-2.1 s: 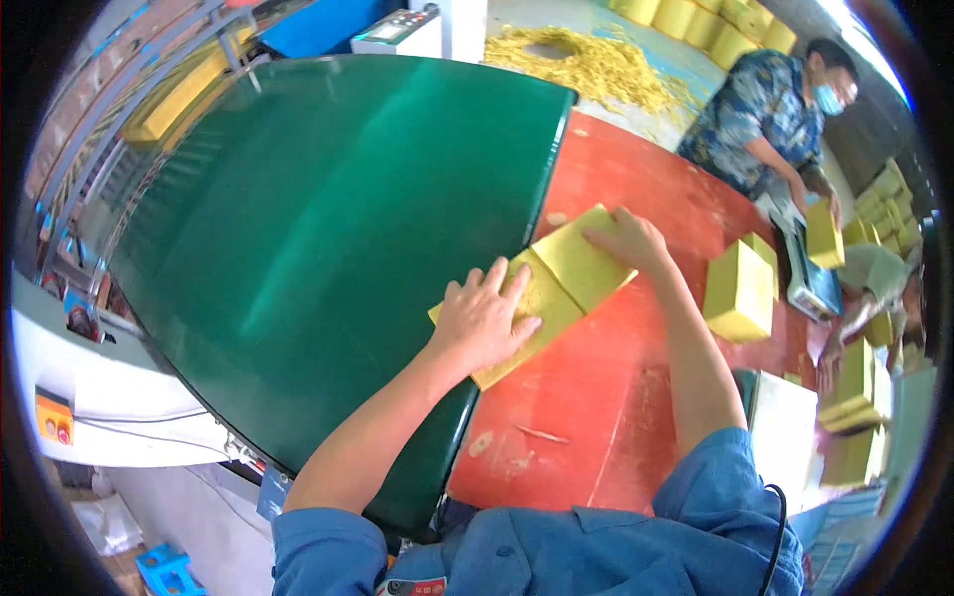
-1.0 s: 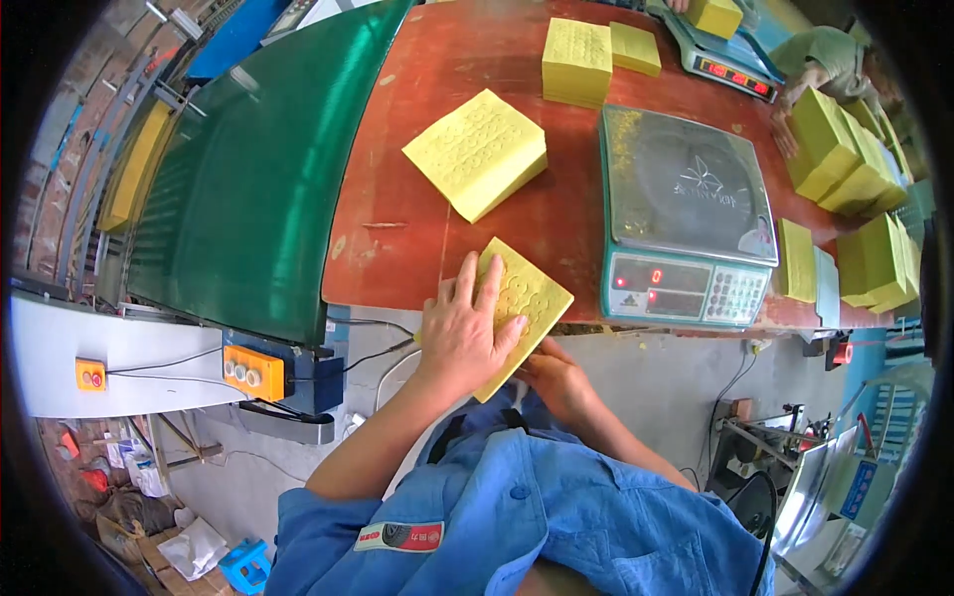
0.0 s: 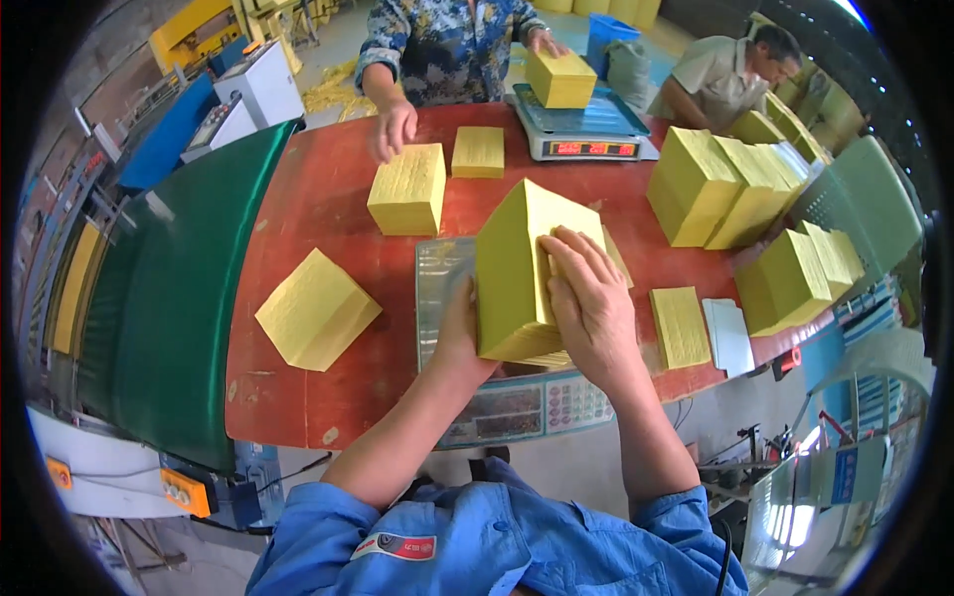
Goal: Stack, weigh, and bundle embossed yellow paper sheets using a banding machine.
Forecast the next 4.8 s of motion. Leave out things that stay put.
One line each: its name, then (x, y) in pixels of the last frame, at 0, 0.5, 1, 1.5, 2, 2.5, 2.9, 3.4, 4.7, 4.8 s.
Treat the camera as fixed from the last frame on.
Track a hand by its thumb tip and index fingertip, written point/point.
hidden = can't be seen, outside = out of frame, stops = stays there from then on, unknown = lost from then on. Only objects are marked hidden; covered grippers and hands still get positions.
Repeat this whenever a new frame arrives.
thick stack of embossed yellow paper: (537, 276) (511, 285) (521, 336) stops
thick stack of embossed yellow paper: (317, 310) (317, 310) (326, 319) (351, 399) (350, 441) (333, 428) (530, 225) (526, 224) (524, 241) (524, 241)
left hand: (480, 270)/(516, 263) (309, 344)/(305, 326) (326, 327)/(305, 293) (309, 405)/(308, 373) (319, 459)/(322, 427) (272, 447)/(307, 429) (460, 187)/(485, 202) (471, 199)/(478, 212) (427, 432)/(460, 422) (427, 439)/(456, 432)
right hand: (563, 284)/(558, 244) (516, 314)/(512, 275) (322, 312)/(314, 287) (373, 369)/(396, 374) (370, 434)/(396, 427) (387, 472)/(400, 415) (607, 232)/(572, 231) (592, 234)/(560, 233) (645, 432)/(599, 397) (638, 440)/(596, 408)

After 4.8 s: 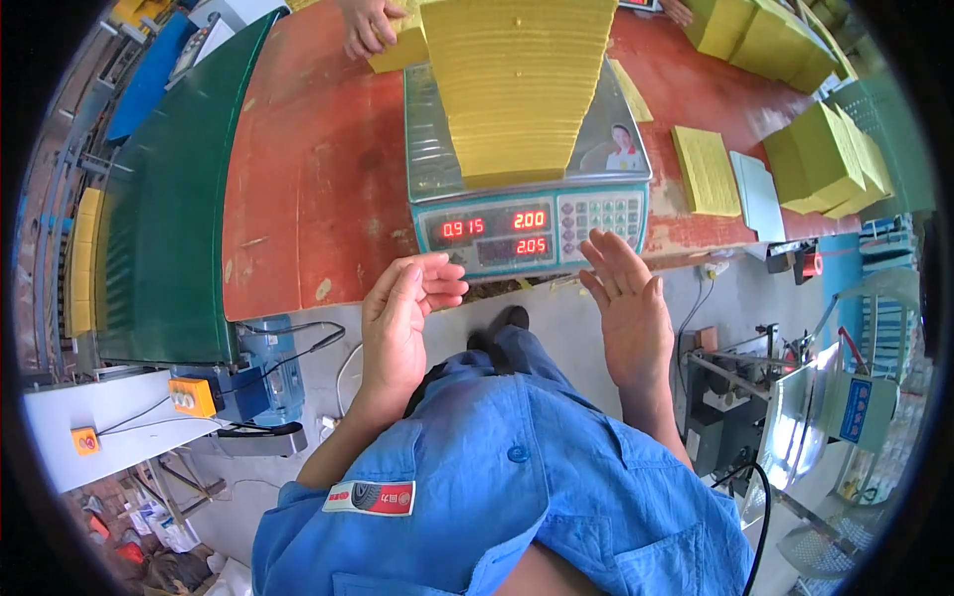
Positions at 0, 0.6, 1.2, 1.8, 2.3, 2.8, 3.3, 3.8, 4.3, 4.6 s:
thin bunch of embossed yellow sheets: hidden hidden hidden outside (581, 78) (647, 198) (679, 207) (694, 177) (713, 144) (684, 101)
left hand: (408, 267)/(444, 259) (404, 267)/(435, 260) (477, 41)/outside (468, 5)/outside (556, 212)/(570, 186) (615, 218)/(625, 214) (661, 215)/(659, 213) (664, 188)/(661, 186) (624, 128)/(603, 100) (624, 116)/(605, 88)
right hand: (663, 274)/(611, 234) (646, 304)/(602, 269) (660, 207)/(603, 193) (618, 213)/(578, 204) (676, 158)/(604, 134) (688, 263)/(688, 225) (717, 250)/(720, 216) (725, 207)/(721, 195) (735, 178)/(726, 162) (708, 128)/(696, 117)

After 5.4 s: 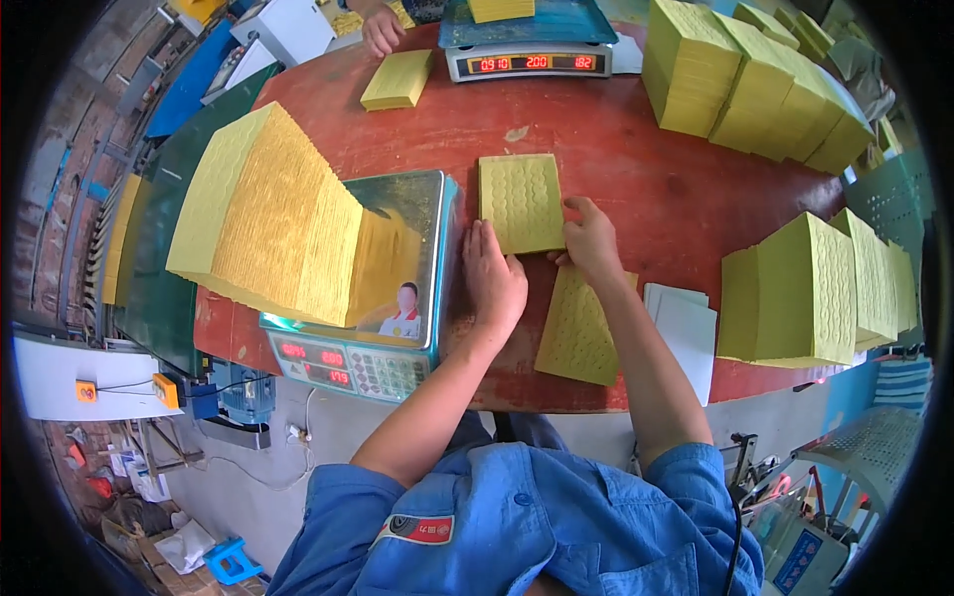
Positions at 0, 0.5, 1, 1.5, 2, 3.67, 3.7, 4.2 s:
thick stack of embossed yellow paper: (317, 253) (317, 253) (317, 253) (317, 253) (317, 253) (357, 316) (344, 328) (413, 365)
thick stack of embossed yellow paper: (236, 206) (236, 206) (236, 206) (236, 206) (236, 206) (236, 206) (291, 250) (323, 297)
left hand: (506, 256)/(484, 222) (507, 255)/(484, 222) (504, 254)/(480, 222) (507, 250)/(485, 214) (518, 392)/(528, 372) (197, 210)/(266, 200) (195, 214)/(268, 201) (254, 271)/(325, 263)
right hand: (565, 225)/(566, 204) (564, 228)/(562, 207) (561, 225)/(563, 212) (566, 218)/(571, 204) (559, 250)/(553, 239) (402, 351)/(420, 334) (404, 354)/(419, 341) (466, 402)/(457, 375)

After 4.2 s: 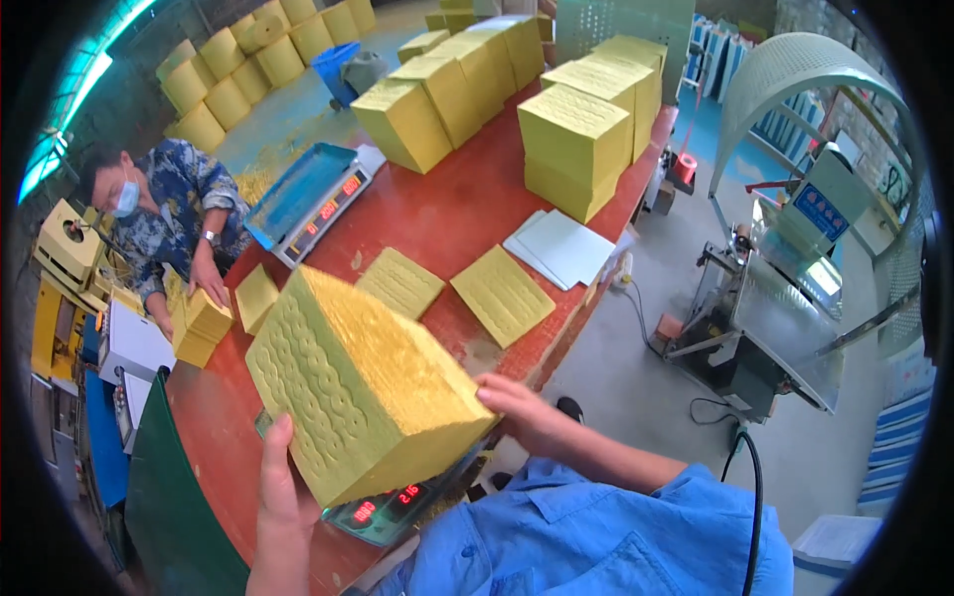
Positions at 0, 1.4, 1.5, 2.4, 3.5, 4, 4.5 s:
thick stack of embossed yellow paper: (425, 399) (538, 252) (563, 263) (808, 321) stops
thick stack of embossed yellow paper: (331, 387) (497, 204) (526, 210) (838, 274) (826, 258) stops
left hand: (276, 412)/(317, 386) (443, 279)/(452, 281) (467, 299)/(458, 287) (819, 289)/(805, 289) (596, 281)/(580, 259) (588, 282)/(577, 266) (547, 254)/(562, 263)
right hand: (479, 390)/(462, 395) (581, 255)/(561, 250) (597, 262)/(572, 254) (804, 341)/(792, 342) (667, 296)/(661, 299) (607, 269)/(597, 270) (585, 264)/(578, 263)

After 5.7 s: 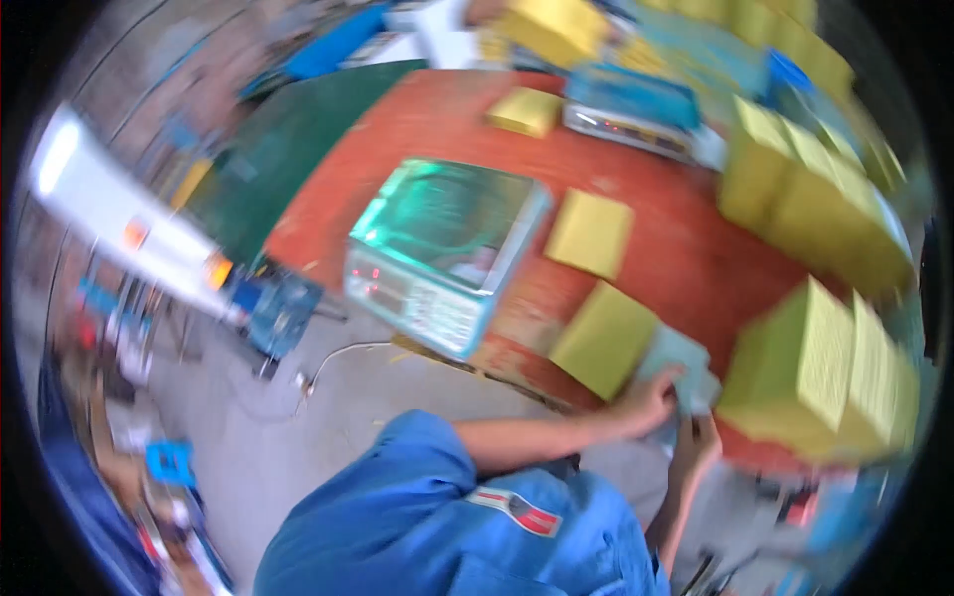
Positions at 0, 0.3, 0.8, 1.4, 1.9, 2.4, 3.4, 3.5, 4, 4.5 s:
white paper sheet: (689, 399) (685, 406) (670, 394) (667, 394) (660, 392) (655, 429) outside outside outside outside
white paper sheet: hidden hidden (675, 397) (672, 398) (671, 401) (677, 449) outside outside outside outside
left hand: (675, 392)/(685, 364) (675, 395)/(685, 387) (677, 388)/(673, 387) (674, 388)/(670, 387) (657, 388)/(658, 397) (640, 438)/(671, 399) outside outside outside outside
right hand: (686, 416)/(687, 421) (693, 411)/(689, 400) (674, 408)/(674, 407) (675, 410)/(673, 407) (674, 402)/(686, 395) (675, 486)/(672, 493) outside outside outside outside

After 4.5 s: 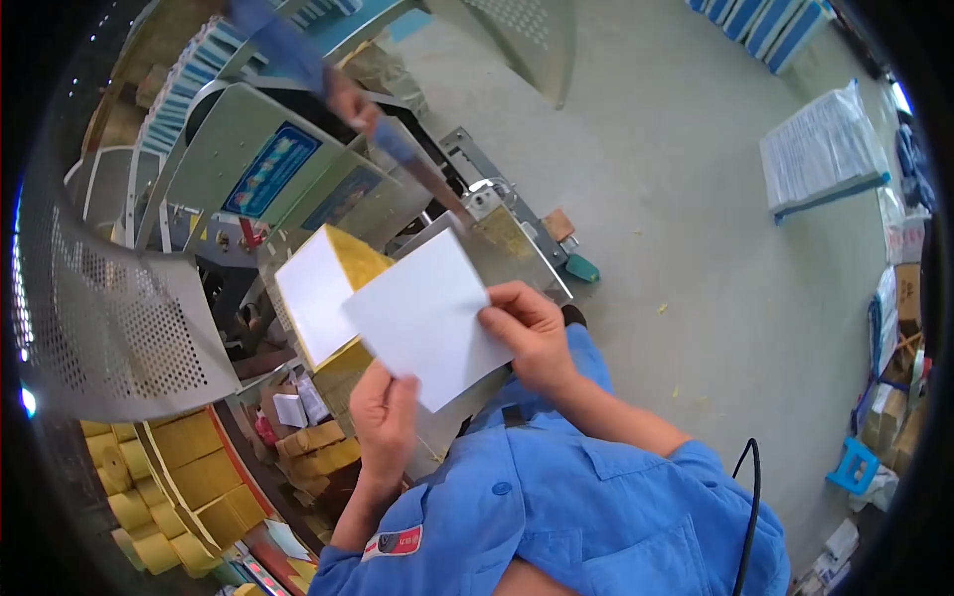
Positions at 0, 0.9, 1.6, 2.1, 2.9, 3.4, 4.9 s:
thick stack of embossed yellow paper: (358, 268) (358, 268) (358, 268) (358, 268) (397, 334) (442, 378) (421, 368)
thick stack of embossed yellow paper: (328, 295) (328, 295) (328, 295) (328, 295) (365, 304) (412, 388) (356, 383)
white paper sheet: (315, 295) (315, 295) (315, 295) (315, 295) (358, 296) (393, 392) hidden
white paper sheet: (429, 319) (291, 329) (320, 316) (349, 275) (409, 268) (482, 369) (453, 348)
left hand: (398, 373)/(395, 346) (270, 318)/(271, 314) (292, 320)/(290, 312) (325, 307)/(328, 314) (347, 271)/(319, 243) (398, 382)/(366, 332) (320, 384)/(343, 369)
right hand: (485, 317)/(477, 305) (532, 257)/(525, 240) (582, 235)/(579, 227) (390, 275)/(385, 244) (423, 287)/(418, 286) (494, 381)/(484, 376) (462, 363)/(444, 331)

